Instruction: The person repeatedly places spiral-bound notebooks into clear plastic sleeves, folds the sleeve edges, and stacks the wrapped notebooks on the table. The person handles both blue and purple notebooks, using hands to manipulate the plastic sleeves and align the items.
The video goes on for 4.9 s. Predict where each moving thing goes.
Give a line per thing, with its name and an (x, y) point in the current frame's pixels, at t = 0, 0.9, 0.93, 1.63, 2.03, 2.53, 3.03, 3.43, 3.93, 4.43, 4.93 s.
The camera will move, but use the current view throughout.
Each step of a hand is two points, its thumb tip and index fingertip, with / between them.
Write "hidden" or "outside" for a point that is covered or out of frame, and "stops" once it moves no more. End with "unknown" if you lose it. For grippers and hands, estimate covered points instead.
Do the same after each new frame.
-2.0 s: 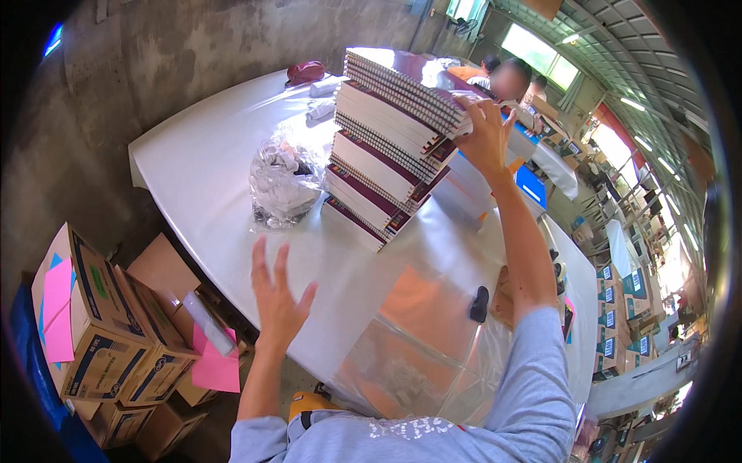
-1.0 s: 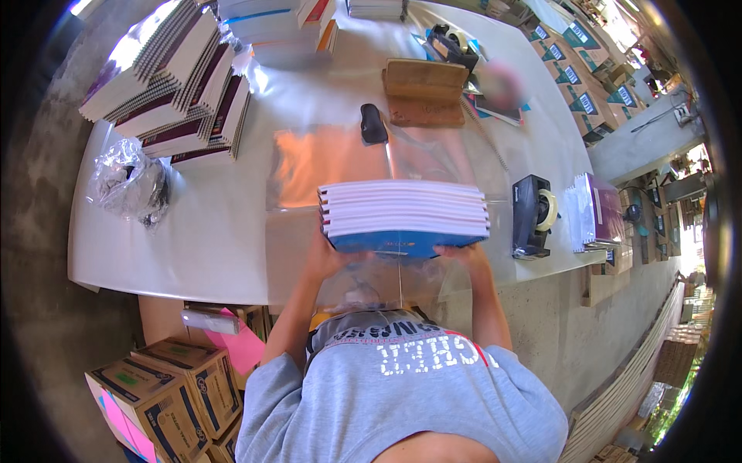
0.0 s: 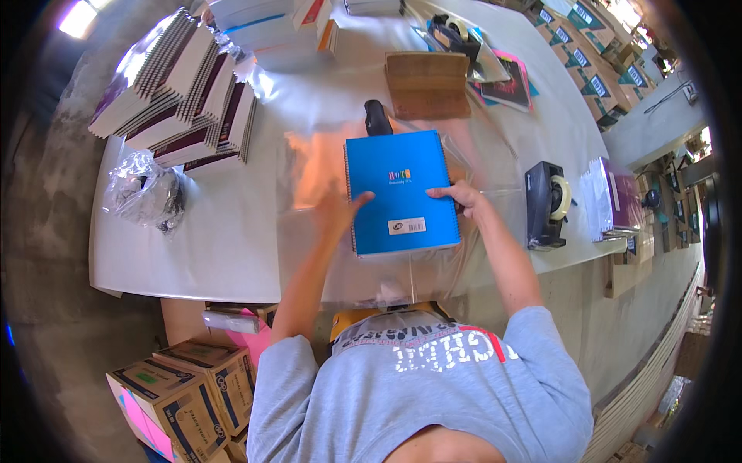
clear plastic wrapping sheet: (388, 220) (382, 213) (382, 212) (386, 209) (383, 208) (384, 203) (407, 206) (416, 203) (423, 202) (407, 206) (408, 203)
left hand: (360, 191)/(327, 181) (379, 209)/(368, 150) (391, 208)/(378, 149) (334, 195)/(335, 180) (356, 123)/(354, 119) (375, 228)/(384, 183) (375, 224)/(382, 179) (377, 226)/(383, 177) (383, 228)/(389, 179) (388, 227)/(415, 179) (389, 224)/(407, 176)
right hand: (428, 194)/(433, 190) (423, 188)/(427, 185) (422, 188)/(427, 185) (400, 193)/(449, 165) (403, 201)/(452, 171) (400, 199)/(443, 175) (499, 210)/(524, 215) (518, 196)/(525, 195) (529, 205)/(533, 200) (396, 216)/(396, 206) (438, 250)/(407, 235)

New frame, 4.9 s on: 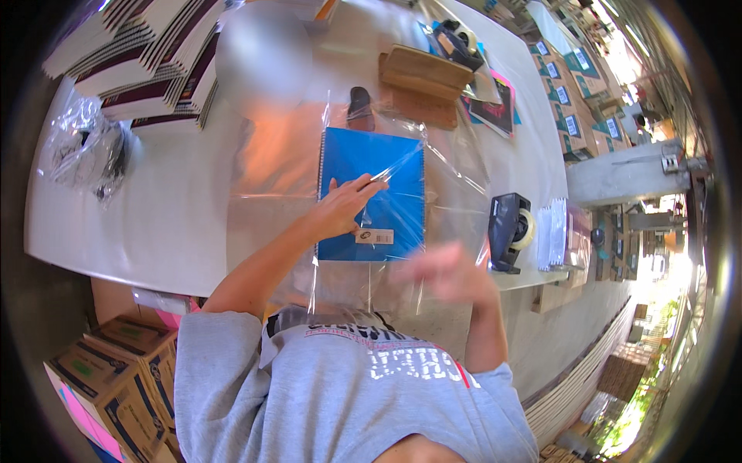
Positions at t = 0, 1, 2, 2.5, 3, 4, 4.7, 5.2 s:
bundle of spiral notebooks with blue and purple covers: (371, 194) (370, 197) (369, 195) (368, 197) (374, 198) (387, 223) (404, 229) (429, 230)
clear plastic wrapping sheet: (371, 208) (369, 208) (368, 211) (366, 212) (373, 209) (391, 211) (408, 236) (431, 239)
left hand: (356, 233)/(387, 187) (373, 226)/(368, 166) (342, 208)/(344, 164) (340, 212)/(341, 172) (353, 212)/(350, 164) (332, 256)/(326, 210) (364, 281)/(397, 229) (363, 327)/(418, 222)
right hand: (414, 279)/(388, 261) (362, 200)/(355, 192) (510, 259)/(502, 262) (512, 260)/(508, 257) (339, 187)/(363, 187) (416, 248)/(450, 199) (437, 263)/(463, 232) (473, 275)/(493, 223)

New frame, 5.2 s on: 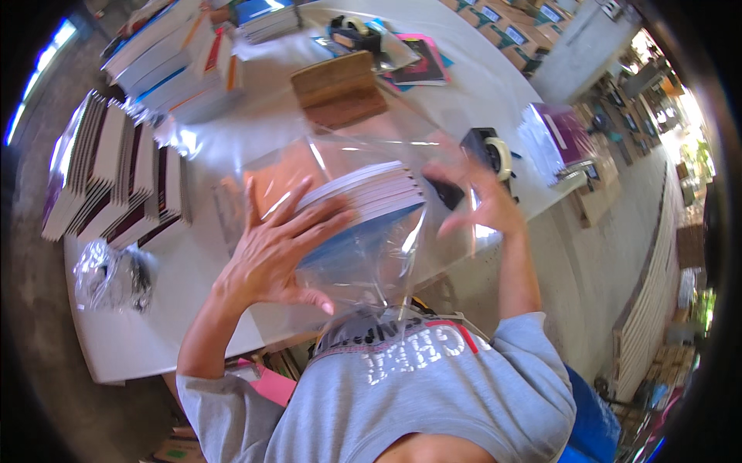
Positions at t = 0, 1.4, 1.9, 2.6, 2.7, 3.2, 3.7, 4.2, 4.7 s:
clear plastic wrapping sheet: (359, 220) (350, 217) (336, 206) (343, 204) (340, 206) (334, 197) (343, 216) (341, 220) (348, 217)
left hand: (337, 320)/(343, 212) (338, 313)/(361, 221) (314, 241)/(305, 229) (338, 246)/(322, 222) (329, 244)/(313, 220) (311, 199)/(295, 190) (324, 226)/(319, 186) (324, 250)/(320, 234) (325, 239)/(315, 220)
right hand: (443, 230)/(428, 173) (375, 187)/(333, 113) (400, 223)/(399, 195) (398, 228)/(386, 203) (402, 239)/(389, 212) (371, 177)/(369, 162) (377, 187)/(357, 176) (363, 233)/(366, 208) (429, 198)/(453, 174)

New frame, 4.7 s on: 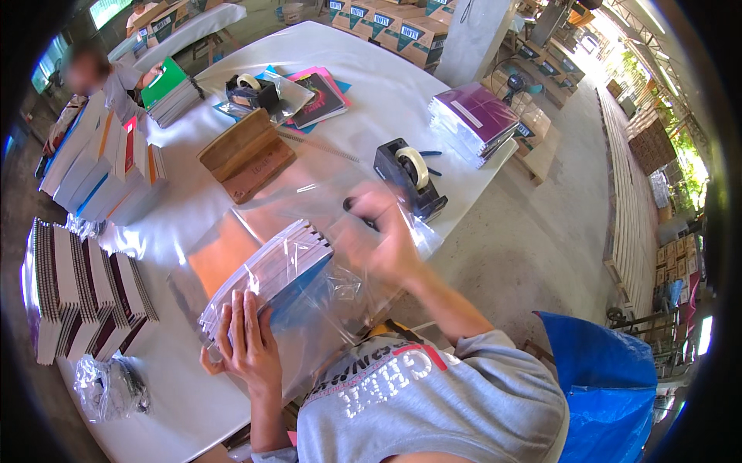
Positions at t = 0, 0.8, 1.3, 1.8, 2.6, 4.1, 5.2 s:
bundle of spiral notebooks with blue and purple covers: (269, 281) (273, 282) (270, 281) (279, 280) (263, 309) (248, 299) (258, 300)
clear plastic wrapping sheet: (276, 284) (280, 284) (274, 287) (282, 284) (278, 274) (258, 303) (264, 312)
left hand: (264, 309)/(247, 297) (267, 309)/(250, 296) (273, 307)/(244, 304) (279, 319)/(246, 300) (252, 392)/(200, 364) (260, 390)/(245, 307) (259, 392)/(241, 311)
right hand: (342, 240)/(359, 208) (455, 231)/(453, 229) (326, 321)/(326, 328) (291, 297)/(300, 308) (324, 277)/(312, 256) (326, 313)/(281, 297) (452, 203)/(446, 211)

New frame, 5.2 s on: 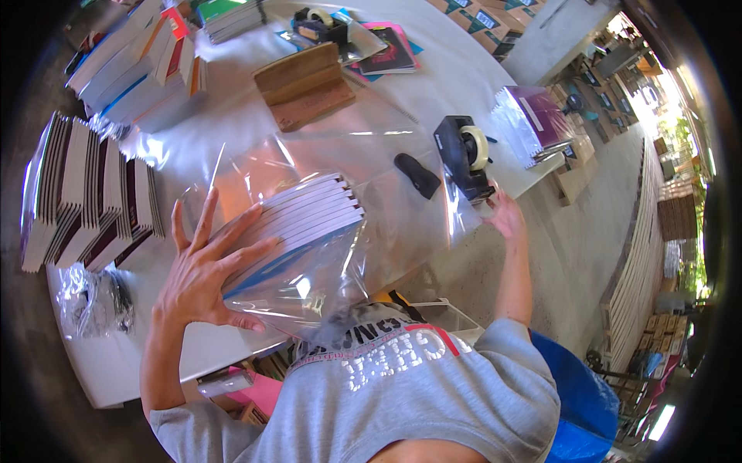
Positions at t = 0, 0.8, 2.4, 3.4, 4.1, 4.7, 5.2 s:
bundle of spiral notebooks with blue and purple covers: (292, 235) (262, 244) (265, 248) (279, 232) (279, 237) stops
clear plastic wrapping sheet: (296, 249) (265, 252) (258, 230) (279, 232) (279, 237) stops
left hand: (268, 337)/(270, 243) (269, 331)/(284, 246) (249, 234)/(243, 206) (271, 260)/(243, 250) (270, 262)/(241, 253) (281, 260)/(247, 266) (269, 293)/(211, 287)
right hand: (495, 190)/(487, 196) (330, 191)/(280, 108) (308, 193)/(272, 179) (464, 163)/(475, 154) (504, 216)/(506, 214) (299, 250)/(301, 267) (365, 236)/(365, 250)

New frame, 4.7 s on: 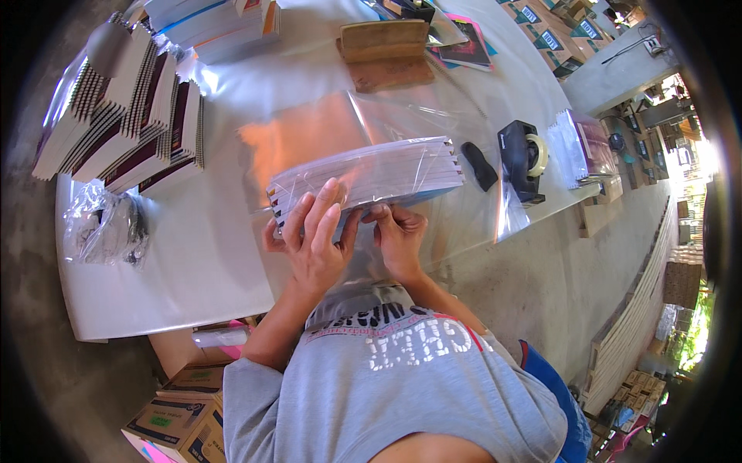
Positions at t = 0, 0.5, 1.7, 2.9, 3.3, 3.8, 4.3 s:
bundle of spiral notebooks with blue and purple covers: (365, 182) (366, 181) (612, 143) (598, 144) stops
clear plastic wrapping sheet: (365, 182) (366, 181) (612, 143) (598, 144) stops
bundle of spiral notebooks with blue and purple covers: (70, 110) (70, 110) (70, 110) (86, 92) (98, 85) (184, 117) (392, 174)
left hand: (353, 209)/(330, 204) (336, 240)/(280, 220) (544, 115)/(535, 87) (198, 258)/(164, 261) (188, 284)/(155, 290) (107, 196)/(73, 191) (369, 214)/(323, 173)
right hand: (371, 204)/(366, 222) (423, 209)/(418, 222) (623, 165)/(618, 162) (114, 111)/(68, 87) (103, 105)/(64, 100) (186, 143)/(85, 96) (453, 199)/(449, 115)

